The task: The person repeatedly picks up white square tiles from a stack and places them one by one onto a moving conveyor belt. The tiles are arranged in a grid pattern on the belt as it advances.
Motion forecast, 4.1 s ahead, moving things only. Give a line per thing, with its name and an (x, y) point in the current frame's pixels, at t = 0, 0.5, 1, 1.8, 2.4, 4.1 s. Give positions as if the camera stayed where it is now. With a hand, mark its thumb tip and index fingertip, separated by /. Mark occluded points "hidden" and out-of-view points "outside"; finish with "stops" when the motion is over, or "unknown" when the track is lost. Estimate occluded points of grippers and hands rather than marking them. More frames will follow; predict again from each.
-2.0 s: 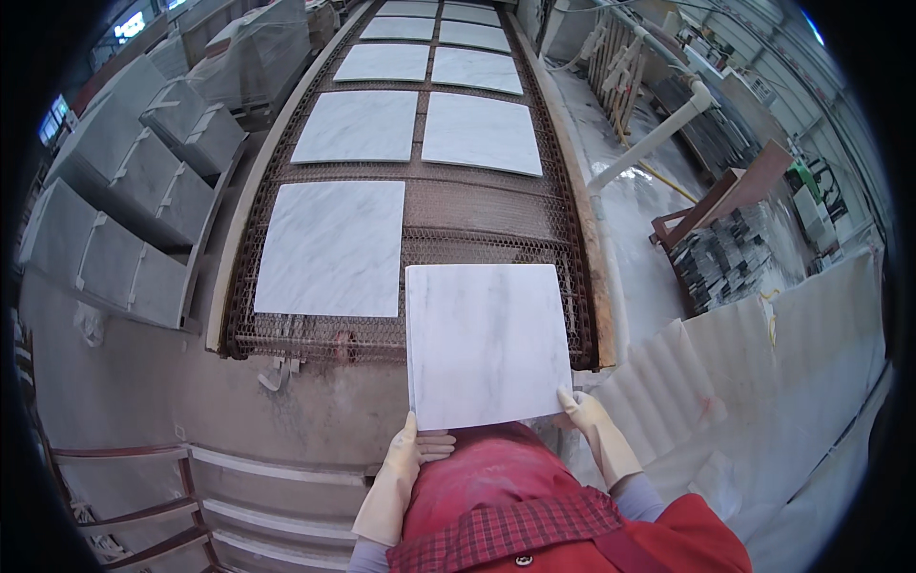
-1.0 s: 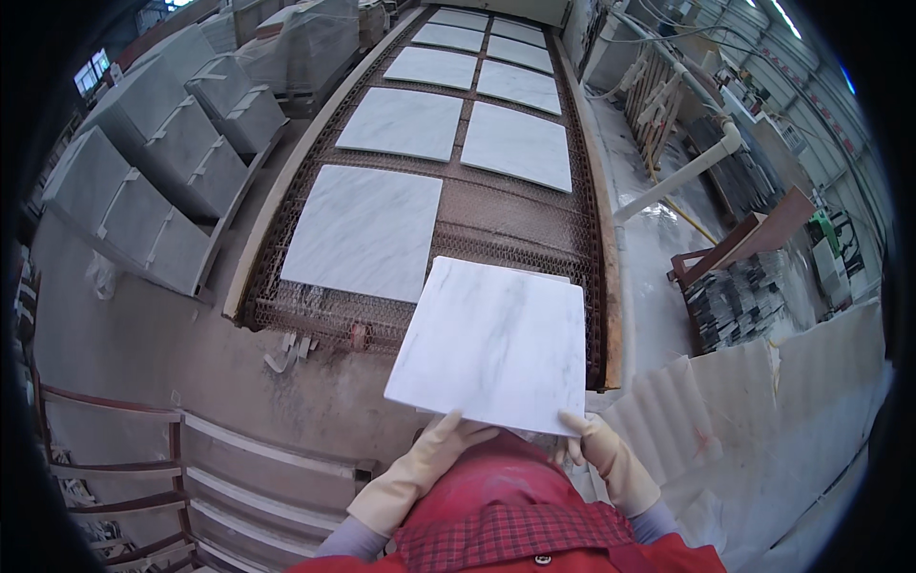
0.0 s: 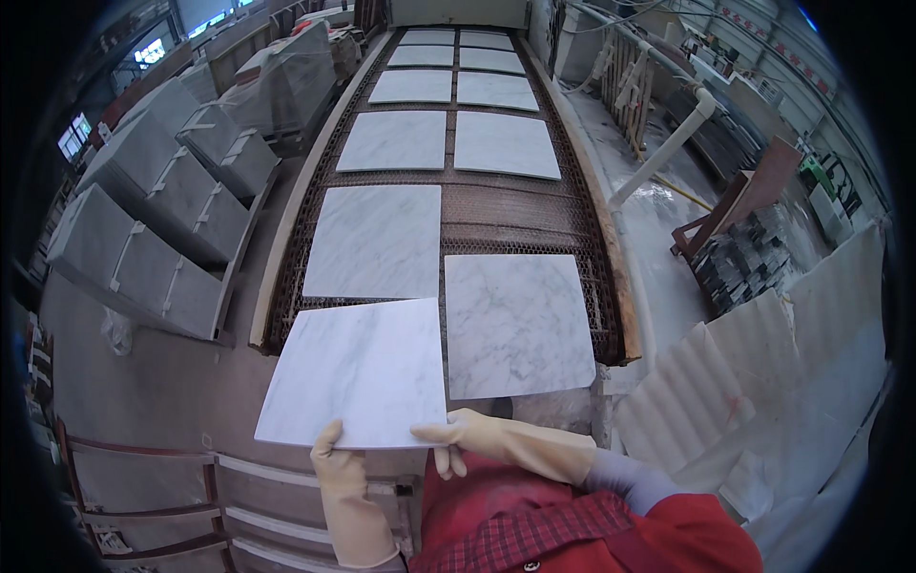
white marble tile with grey streak: (358, 374) (359, 378) (357, 380) (355, 379) (345, 389) (352, 369)
white mottled marble tile: (517, 324) (517, 324) (516, 316) (517, 270) (517, 232) (515, 220)
left hand: (349, 426)/(349, 415) (333, 424)/(349, 416) (332, 431)/(346, 426) (354, 445)/(333, 432) (319, 441)/(338, 461) (332, 420)/(347, 420)
right hand: (418, 432)/(427, 456) (456, 399)/(448, 422) (512, 363)/(495, 373) (499, 315)/(490, 318) (497, 274)/(491, 276) (495, 263)/(489, 270)

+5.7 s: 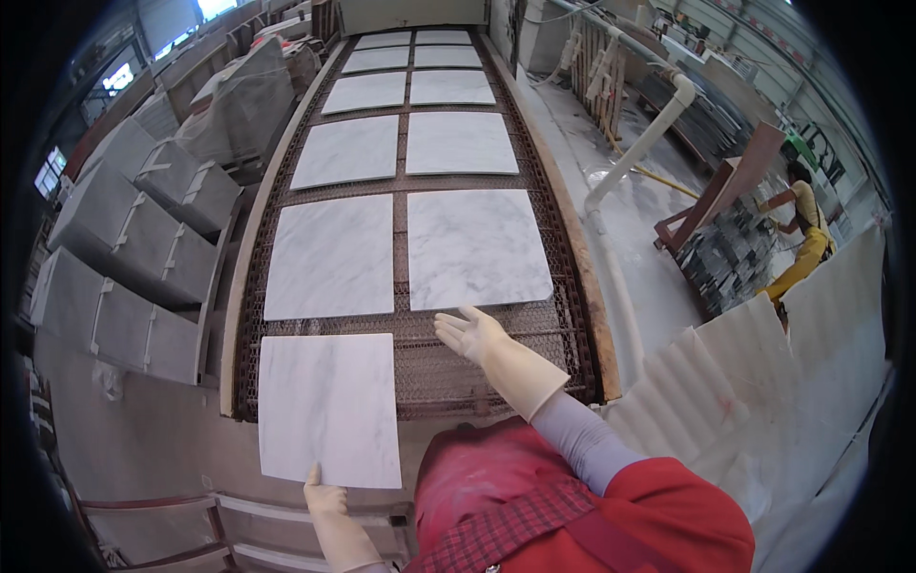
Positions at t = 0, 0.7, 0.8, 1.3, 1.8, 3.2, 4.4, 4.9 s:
white marble tile with grey streak: (329, 408) (334, 410) (332, 422) (332, 418) (334, 413) (330, 411) (336, 397) (338, 388)
left hand: (311, 461)/(327, 456) (325, 458)/(335, 454) (324, 466)/(334, 461) (323, 463)/(332, 455) (325, 455)/(334, 445) (322, 450)/(340, 453) (322, 444)/(337, 457) (315, 455)/(325, 452)
right hand: (466, 307)/(453, 311) (518, 366)/(505, 356) (513, 374)/(499, 365) (486, 406)/(472, 399) (492, 413)/(478, 407) (404, 437)/(403, 441) (401, 431)/(402, 434) (398, 434)/(394, 437)

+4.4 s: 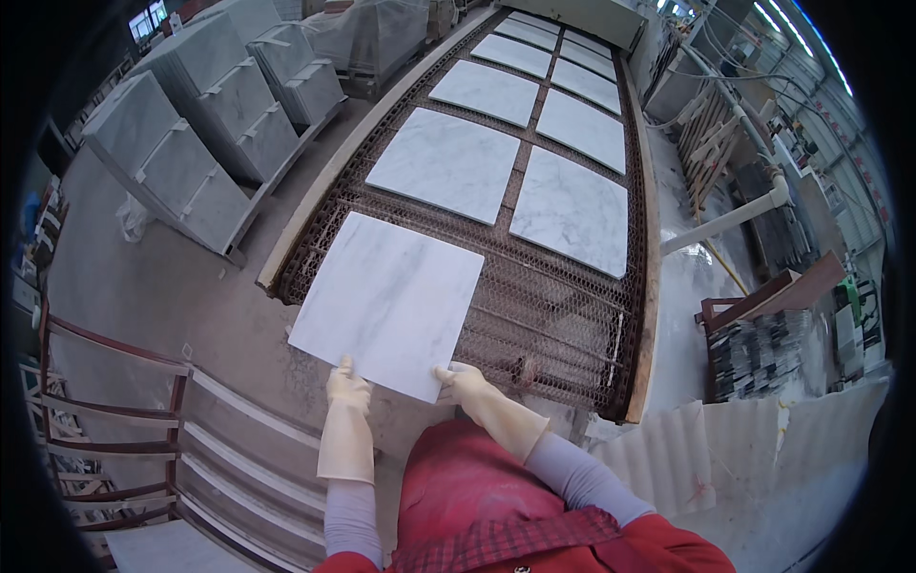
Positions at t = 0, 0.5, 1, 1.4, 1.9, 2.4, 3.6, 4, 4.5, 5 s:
white marble tile with grey streak: (391, 304) (401, 294) (395, 299) (387, 285) stops
left hand: (336, 353)/(346, 371) (327, 359)/(338, 360) (351, 365)/(360, 362) (415, 531)/(431, 530) outside outside outside outside outside outside
right hand: (435, 366)/(430, 372) (430, 368)/(421, 371) (448, 411)/(432, 416) (461, 446)/(451, 448) (385, 544)/(382, 542) (330, 572)/(336, 570) outside outside outside outside

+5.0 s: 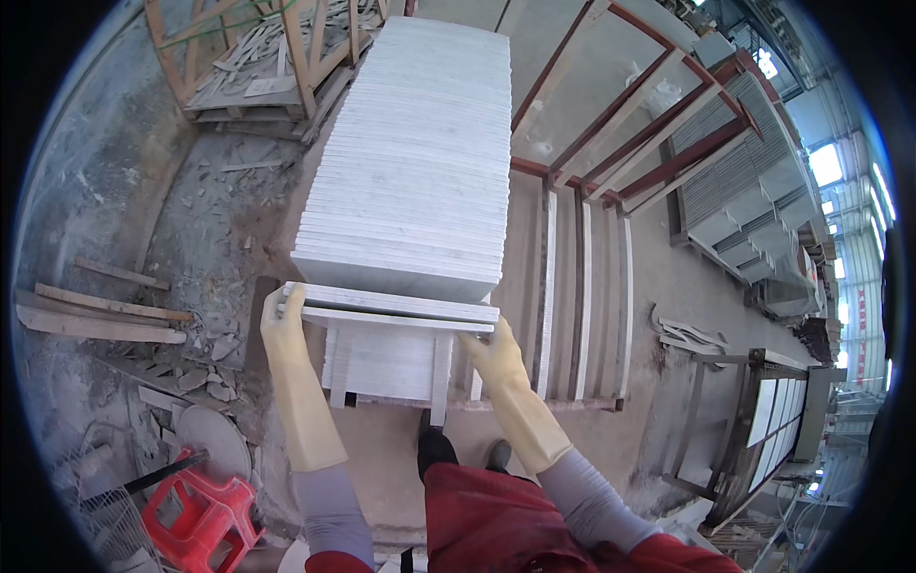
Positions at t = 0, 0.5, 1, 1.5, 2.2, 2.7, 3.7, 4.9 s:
white marble tile with dark central vein: (394, 324) (389, 335) (404, 345) (485, 417) (661, 485) (707, 504) (730, 487) (713, 478)
white marble tiles with faint veins: (398, 304) (396, 318) (395, 332) (484, 402) (675, 483) (724, 507) (748, 485) hidden
left hand: (296, 287)/(294, 285) (292, 294)/(290, 281) (346, 301)/(343, 287) (389, 364)/(375, 347) (686, 420)/(675, 430) (754, 456)/(746, 466) (762, 445)/(756, 452) (726, 452)/(718, 459)
right hand: (462, 330)/(481, 311) (457, 339)/(463, 320) (435, 347)/(438, 328) (525, 420)/(527, 398) (667, 517)/(677, 510) (700, 536)/(704, 532) (736, 510)/(737, 507) (728, 505)/(728, 503)

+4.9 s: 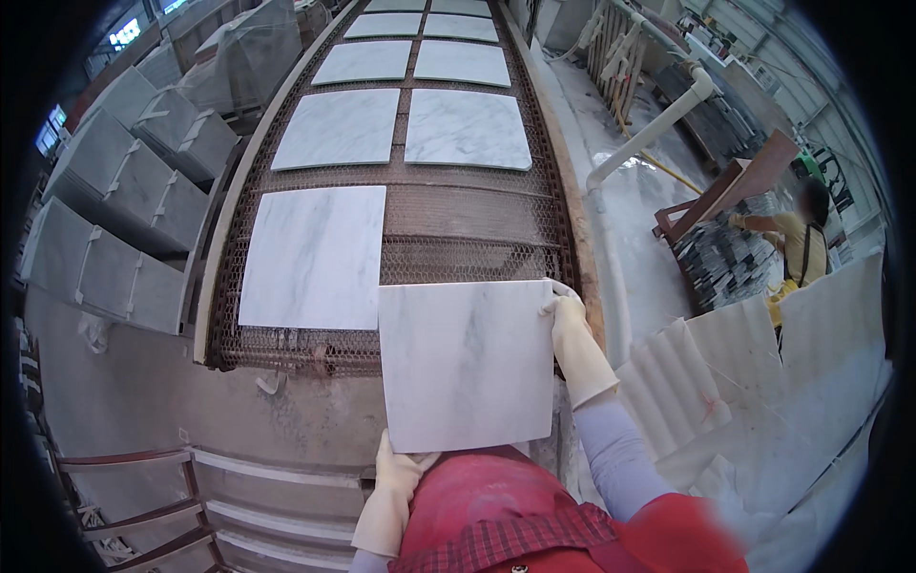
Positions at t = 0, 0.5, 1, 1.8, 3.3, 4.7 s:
left hand: (390, 427)/(410, 421) (380, 422)/(402, 413) (365, 412)/(391, 405) (388, 445)/(398, 434) (393, 434)/(405, 424) (388, 431)/(406, 449)
right hand: (545, 305)/(544, 285) (545, 400)/(537, 404) (537, 402)/(520, 412) (535, 430)/(522, 433) (550, 433)/(542, 425) (543, 415)/(536, 414)

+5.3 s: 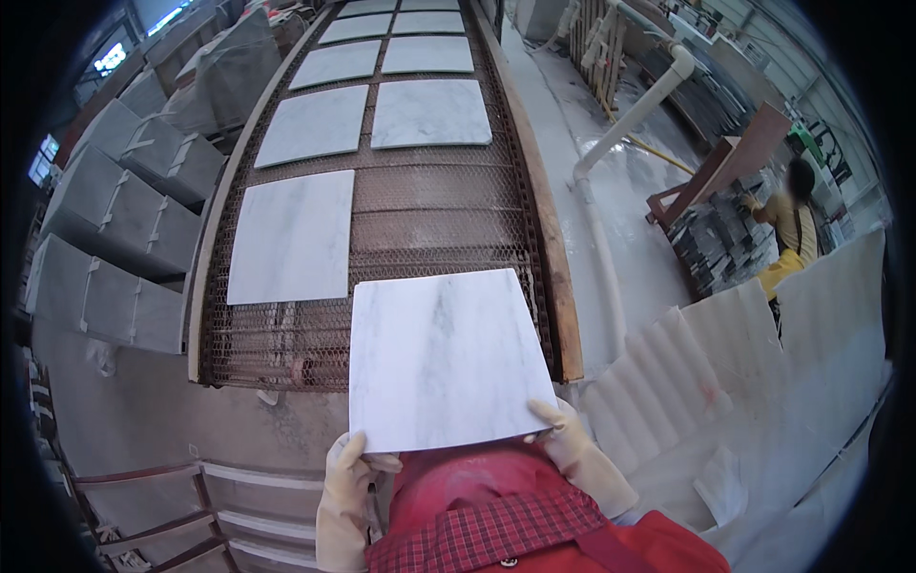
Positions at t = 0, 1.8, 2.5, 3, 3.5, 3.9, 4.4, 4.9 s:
white marble tile with dark central vein: (447, 361) (433, 205) (436, 194) stops
white marble tiles with faint veins: hidden (444, 336) (446, 337) (436, 390) (437, 386) (435, 384) (435, 379) (435, 375)
left hand: (358, 432)/(386, 444) (399, 428)/(419, 443) (432, 403)/(433, 391) (417, 460)/(427, 448) (414, 452)/(428, 440) (411, 450)/(429, 438) (413, 447)/(427, 434) (410, 439)/(438, 433)
right hand: (536, 400)/(523, 398) (510, 235)/(499, 241) (516, 221)/(504, 226) (509, 229)/(503, 234) (516, 231)/(509, 236) (545, 197)/(542, 195) (524, 398)/(530, 410) (506, 401)/(496, 409)

